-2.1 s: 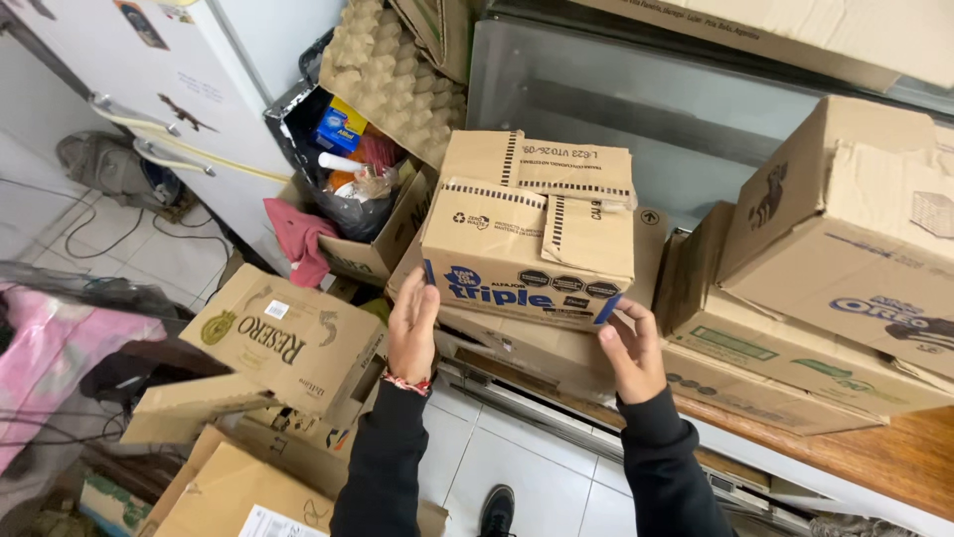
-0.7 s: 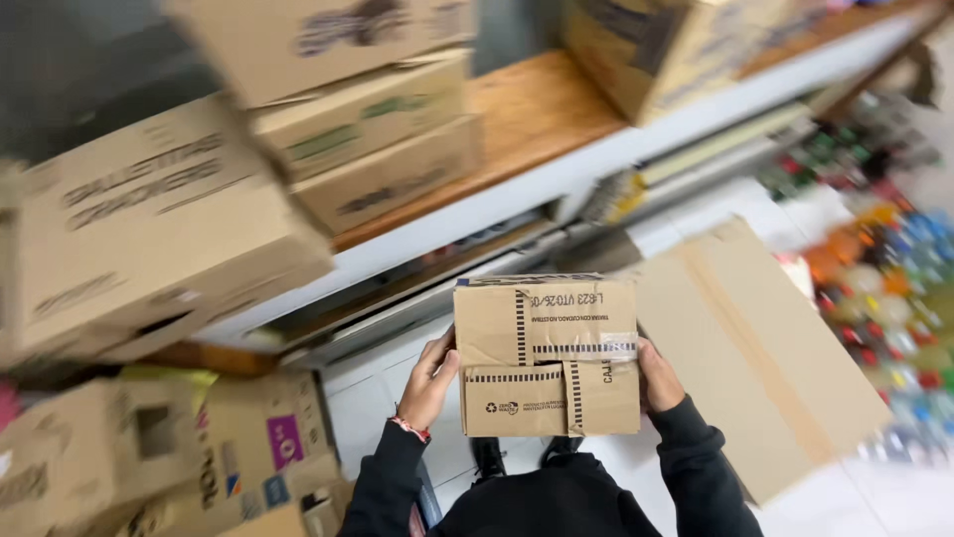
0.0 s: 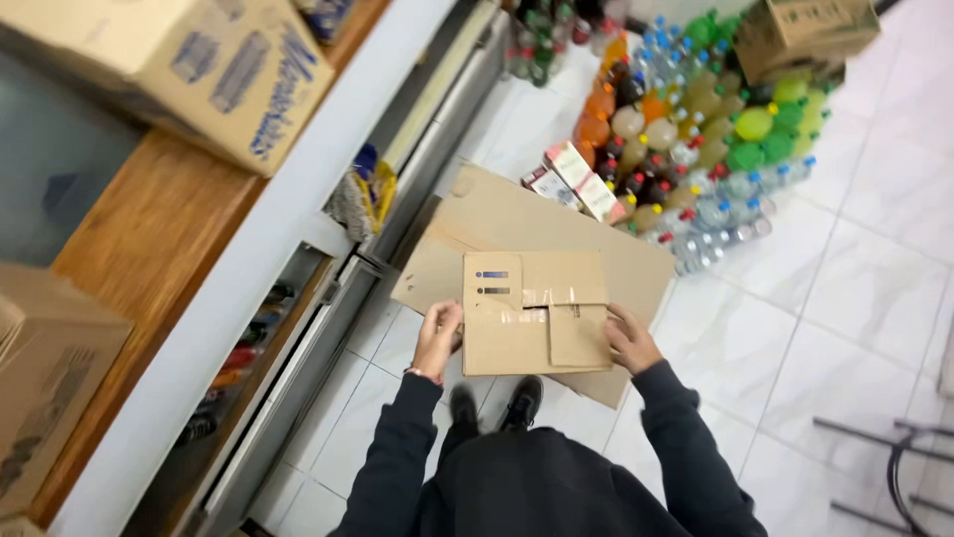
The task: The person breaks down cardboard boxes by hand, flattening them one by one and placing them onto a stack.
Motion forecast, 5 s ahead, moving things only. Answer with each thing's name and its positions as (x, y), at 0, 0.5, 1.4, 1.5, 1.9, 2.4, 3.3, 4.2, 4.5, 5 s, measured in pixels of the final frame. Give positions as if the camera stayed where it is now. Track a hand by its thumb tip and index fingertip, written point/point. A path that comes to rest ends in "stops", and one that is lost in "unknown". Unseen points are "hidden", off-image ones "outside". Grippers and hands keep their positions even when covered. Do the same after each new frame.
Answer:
cardboard box with blue Triple logo: (537, 312) (561, 264) (561, 271) (564, 261) (580, 231) (601, 211) (568, 279) (581, 257) (546, 268) (389, 338)
left hand: (458, 303)/(453, 300) (550, 291)/(487, 261) (484, 263)/(483, 255) (471, 226)/(485, 254) (461, 212)/(492, 242) (573, 253)/(510, 203) (501, 247)/(506, 262) (525, 319)/(495, 296) (464, 333)/(424, 343) (366, 438)/(340, 420)
right hand: (601, 321)/(607, 303) (550, 310)/(608, 303) (639, 319)/(613, 323) (655, 290)/(611, 312) (668, 293)/(631, 288) (572, 301)/(640, 282) (609, 324)/(621, 333) (586, 314)/(582, 305) (568, 314)/(565, 298) (640, 260)/(561, 250)

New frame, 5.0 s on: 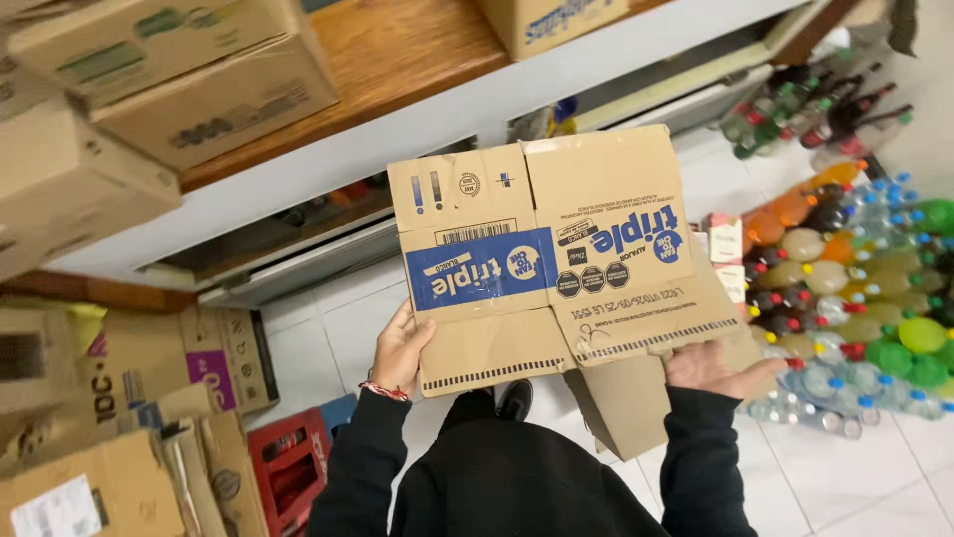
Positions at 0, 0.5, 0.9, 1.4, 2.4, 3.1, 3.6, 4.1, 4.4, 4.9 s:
cardboard box with blue Triple logo: (549, 257) (250, 396) outside outside outside hidden hidden hidden hidden hidden
Oreo cardboard box: hidden hidden hidden hidden outside outside outside (518, 87) (612, 243) (643, 312)
left hand: (433, 320)/(420, 292) (243, 452)/(225, 425) outside outside (231, 285)/(227, 261) outside outside (230, 7)/outside (488, 149)/(507, 141) (600, 212)/(582, 227)
right hand: (783, 362)/(711, 301) (453, 308)/(453, 299) (290, 442)/(287, 426) (239, 516)/(281, 517) (331, 223)/(331, 235) outside outside (681, 227)/(663, 156) (682, 361)/(722, 341) (722, 423)/(717, 400)

